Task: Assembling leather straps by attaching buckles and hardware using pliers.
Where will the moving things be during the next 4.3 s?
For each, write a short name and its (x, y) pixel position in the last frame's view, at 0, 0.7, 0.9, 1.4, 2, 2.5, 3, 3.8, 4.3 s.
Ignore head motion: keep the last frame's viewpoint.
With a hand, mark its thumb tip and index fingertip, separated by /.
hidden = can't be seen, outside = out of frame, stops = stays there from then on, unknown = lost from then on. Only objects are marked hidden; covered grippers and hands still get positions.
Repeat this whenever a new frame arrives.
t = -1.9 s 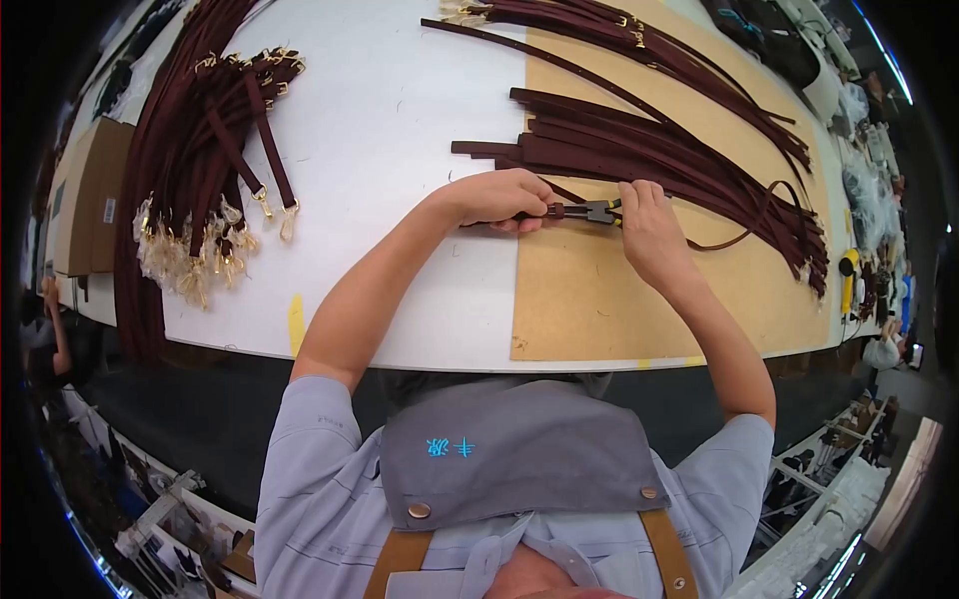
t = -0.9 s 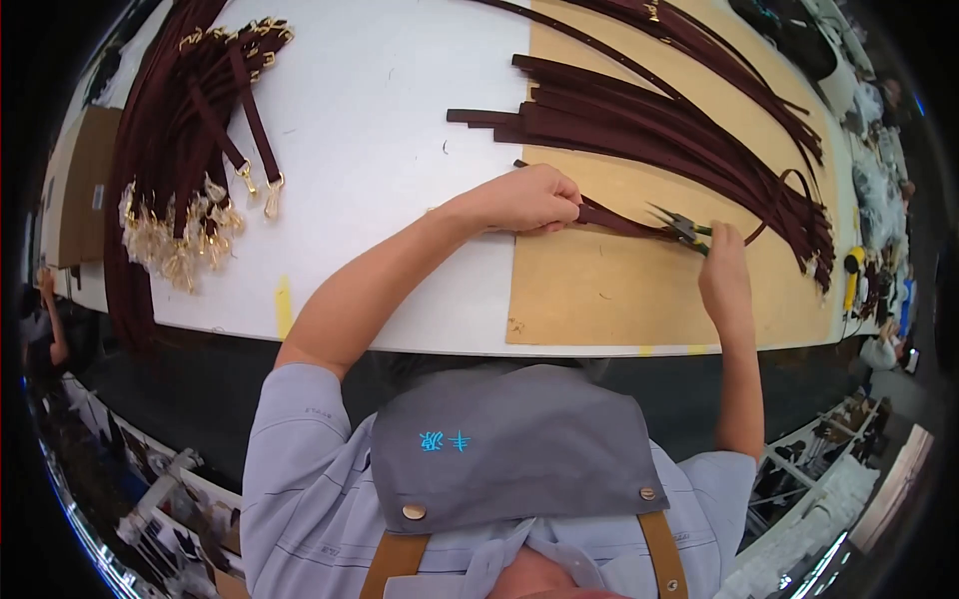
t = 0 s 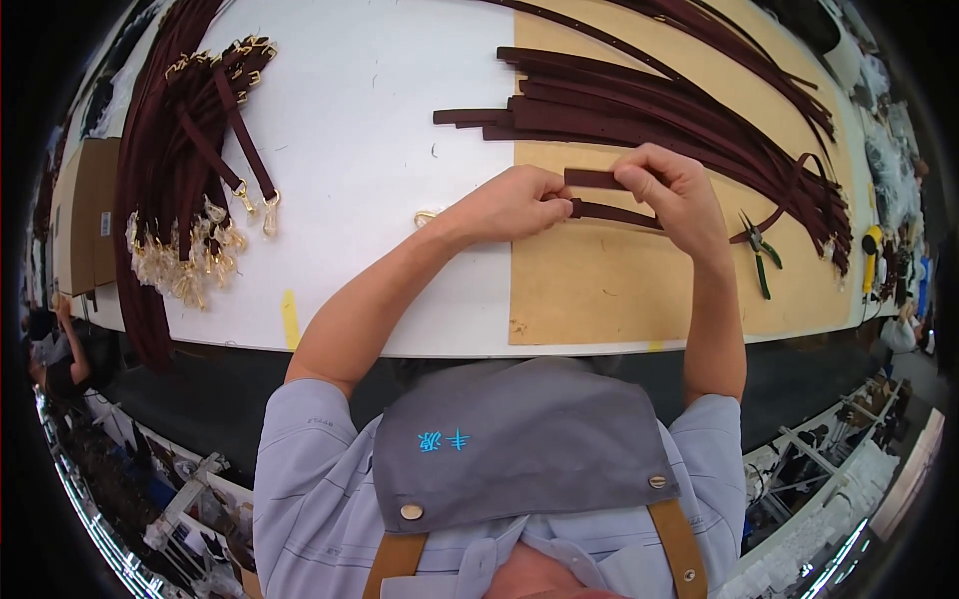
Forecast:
burgundy strap assembly with gold buckle: (614, 213) (599, 215) (596, 218) (584, 208) (583, 214) (585, 213) (583, 203) (583, 192) (590, 199)
left hand: (566, 207)/(562, 215) (571, 213)/(564, 225) (568, 216)/(564, 226) (565, 212)/(562, 216) (564, 218)/(560, 222) (563, 218)/(564, 215) (564, 216)/(571, 209) (574, 210)/(578, 191) (573, 200)/(579, 198)
right hand: (623, 168)/(619, 174) (615, 221)/(618, 214) (612, 225)/(611, 215) (605, 212)/(606, 207) (598, 215)/(604, 208) (589, 214)/(593, 212) (597, 208)/(602, 206) (599, 196)/(603, 199) (601, 200)/(606, 201)

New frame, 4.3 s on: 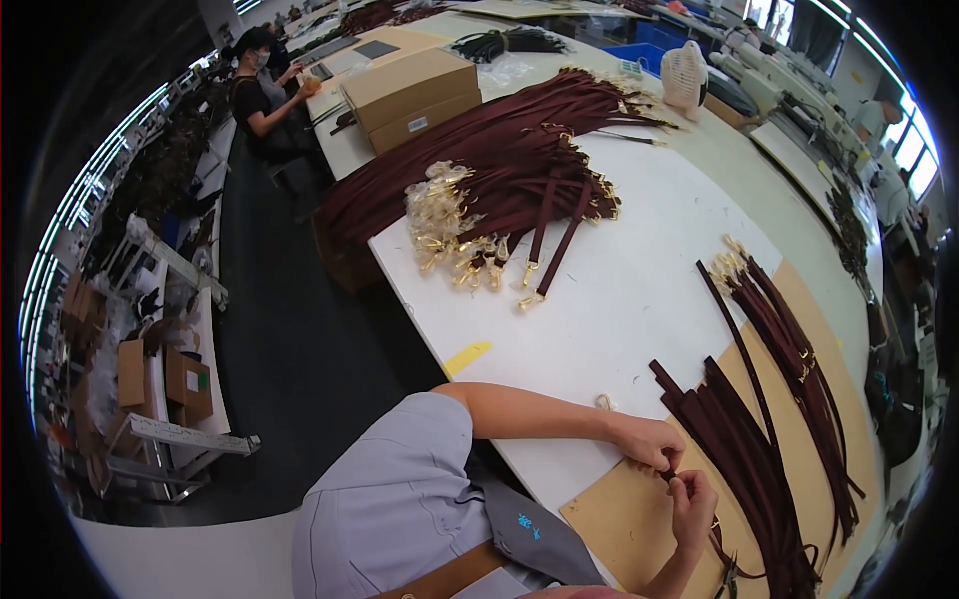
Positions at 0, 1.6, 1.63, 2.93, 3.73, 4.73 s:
burgundy strap assembly with gold buckle: (670, 473) (697, 468) (698, 470) (755, 409) (804, 397) (811, 399)
long burgundy strap with clasp: (755, 385) (755, 385) (755, 385) (755, 385) (784, 428) (760, 506)
left hand: (662, 466)/(664, 468) (668, 402)/(673, 397) (665, 393)/(671, 389) (685, 242)/(684, 244) (735, 322)/(737, 313) (703, 433)/(699, 428)
right hand: (675, 478)/(677, 481) (729, 471)/(708, 487) (727, 462)/(707, 479) unknown

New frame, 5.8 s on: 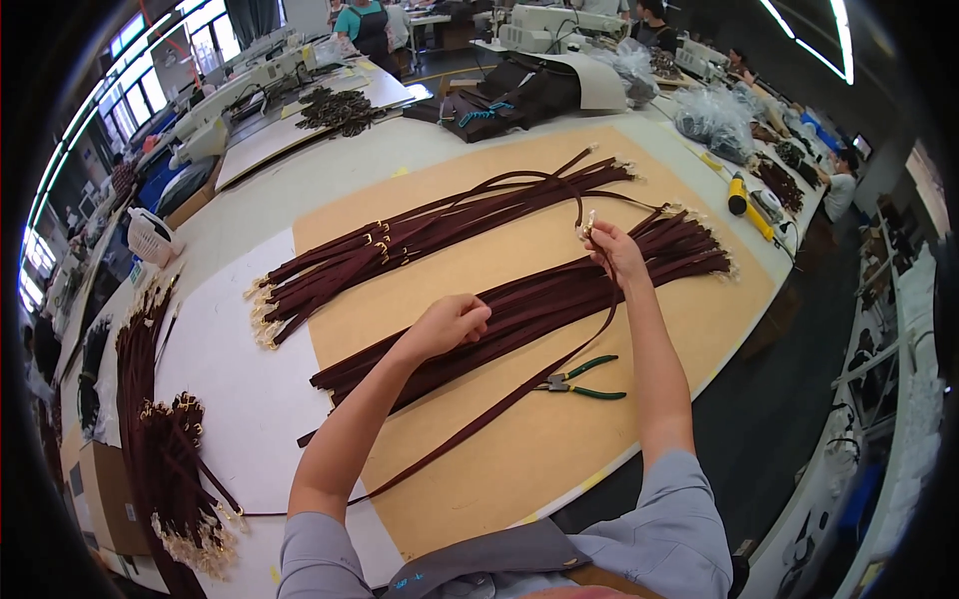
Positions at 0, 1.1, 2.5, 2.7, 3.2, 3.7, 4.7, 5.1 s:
long burgundy strap with clasp: (505, 404) (538, 407) (483, 365) (494, 317) (474, 275) stops
long burgundy strap with punched holes: hidden hidden hidden hidden (455, 403) (427, 431) (413, 436) (458, 430)
short burgundy strap with buckle and clasp: (214, 481) (214, 481) (214, 481) (214, 481) (214, 481) (214, 481) (214, 481) (184, 454)
left hand: (485, 310)/(484, 319) (568, 272)/(570, 262) (388, 417)/(387, 413) (321, 359)/(319, 356) (322, 459)/(326, 472) (339, 484)/(337, 473) (332, 480)/(327, 469) (208, 448)/(194, 448)
right hand: (592, 228)/(588, 223) (573, 265)/(575, 264) (719, 230)/(713, 227) (672, 243)/(670, 244) (649, 256)/(661, 238) (435, 440)/(427, 425) (432, 438)/(428, 425) (380, 462)/(386, 458)

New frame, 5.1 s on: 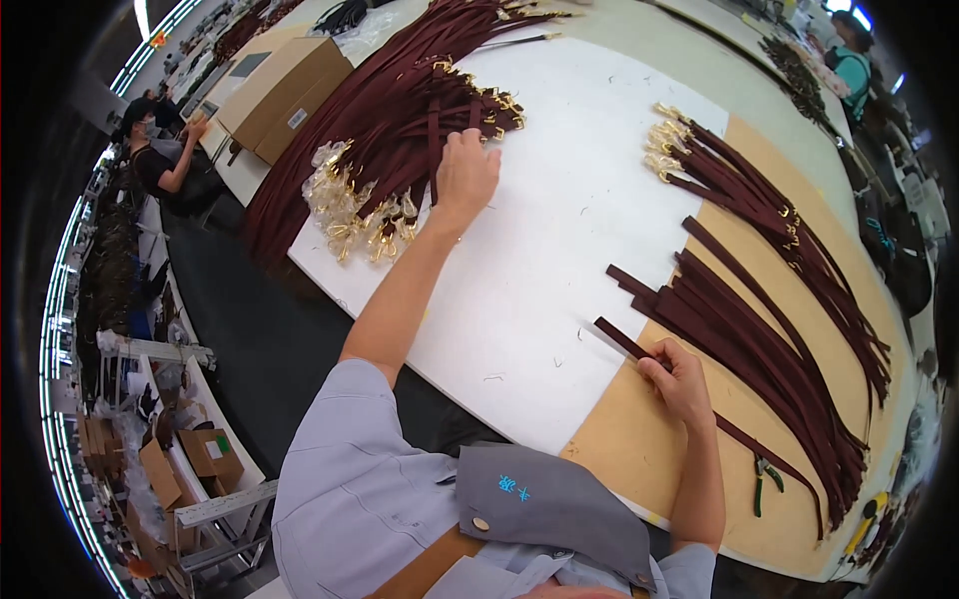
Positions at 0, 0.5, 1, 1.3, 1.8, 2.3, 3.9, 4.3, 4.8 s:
long burgundy strap with punched holes: (722, 424) (746, 442) (741, 483) (746, 476) (734, 451) (743, 456) (713, 429) (702, 423) (712, 423)
short burgundy strap with buckle and clasp: (472, 135) (474, 184) (610, 308) (587, 328) (585, 328) (629, 348) (609, 341) (581, 333) (589, 341)
left hand: (499, 157)/(481, 140) (490, 131)/(492, 121) (609, 313)/(640, 306) (655, 334)/(668, 314) (681, 326)/(696, 299) (726, 393)/(741, 369) (705, 399)/(685, 400) (660, 386)/(644, 390) (655, 364)/(670, 372)
right hand: (642, 361)/(649, 364) (645, 338)/(648, 341) (662, 347)/(654, 347) (699, 334)/(680, 334) (704, 363)/(684, 364) (756, 378)/(736, 369) (713, 408)/(715, 384) (675, 393)/(688, 402) (586, 368)/(594, 350)

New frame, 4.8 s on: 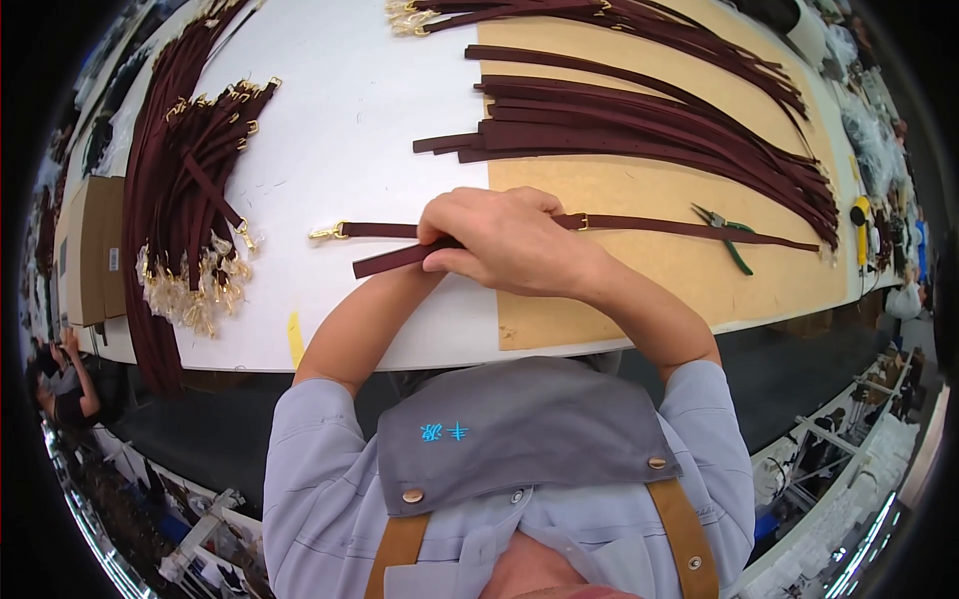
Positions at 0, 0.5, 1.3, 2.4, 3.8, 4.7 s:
long burgundy strap with punched holes: (622, 223) (640, 214) (634, 216) (619, 214) (627, 248) (633, 222)
short burgundy strap with buckle and clasp: (442, 231) (451, 240) (457, 236) (425, 240) (432, 238) (436, 240)
left hand: (526, 204)/(552, 199) (559, 220)/(564, 211) (568, 224)/(571, 208) (549, 227)/(550, 220) (550, 243)/(553, 240) (546, 236)/(546, 222)
right hand: (441, 262)/(439, 238) (618, 209)/(632, 211) (597, 205)/(610, 210) (571, 216)/(577, 220) (574, 252)/(574, 239) (583, 227)/(581, 225)

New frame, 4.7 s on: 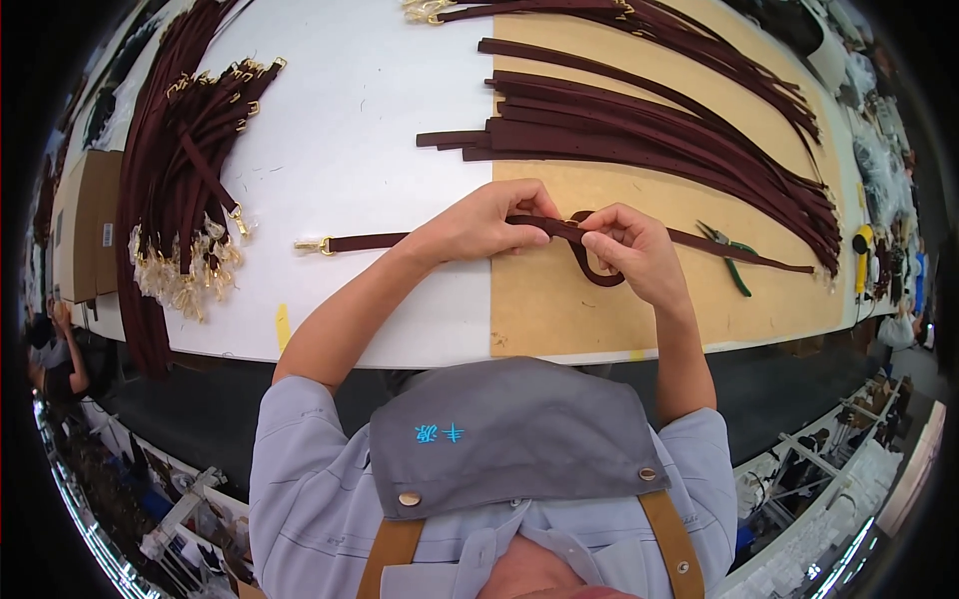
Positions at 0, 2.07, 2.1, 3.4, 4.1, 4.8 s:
green-handled pliers: (725, 249) (725, 249) (725, 249) (725, 249) (732, 250) (747, 212)
long burgundy strap with punched holes: (637, 232) (642, 255) (642, 256) (660, 214) (640, 240) (630, 245)
short burgundy strap with buckle and clasp: (435, 237) (414, 192) (416, 192) (532, 204) (495, 209) (489, 222)
left hand: (547, 240)/(548, 225) (517, 213)/(514, 191) (518, 219)/(515, 199) (519, 196)/(522, 186) (519, 226)/(506, 204) (479, 229)/(511, 217)
right hand: (585, 234)/(584, 231) (534, 220)/(544, 226) (533, 223)/(542, 229) (657, 202)/(660, 221) (727, 264)/(739, 247) (740, 197)/(732, 207)

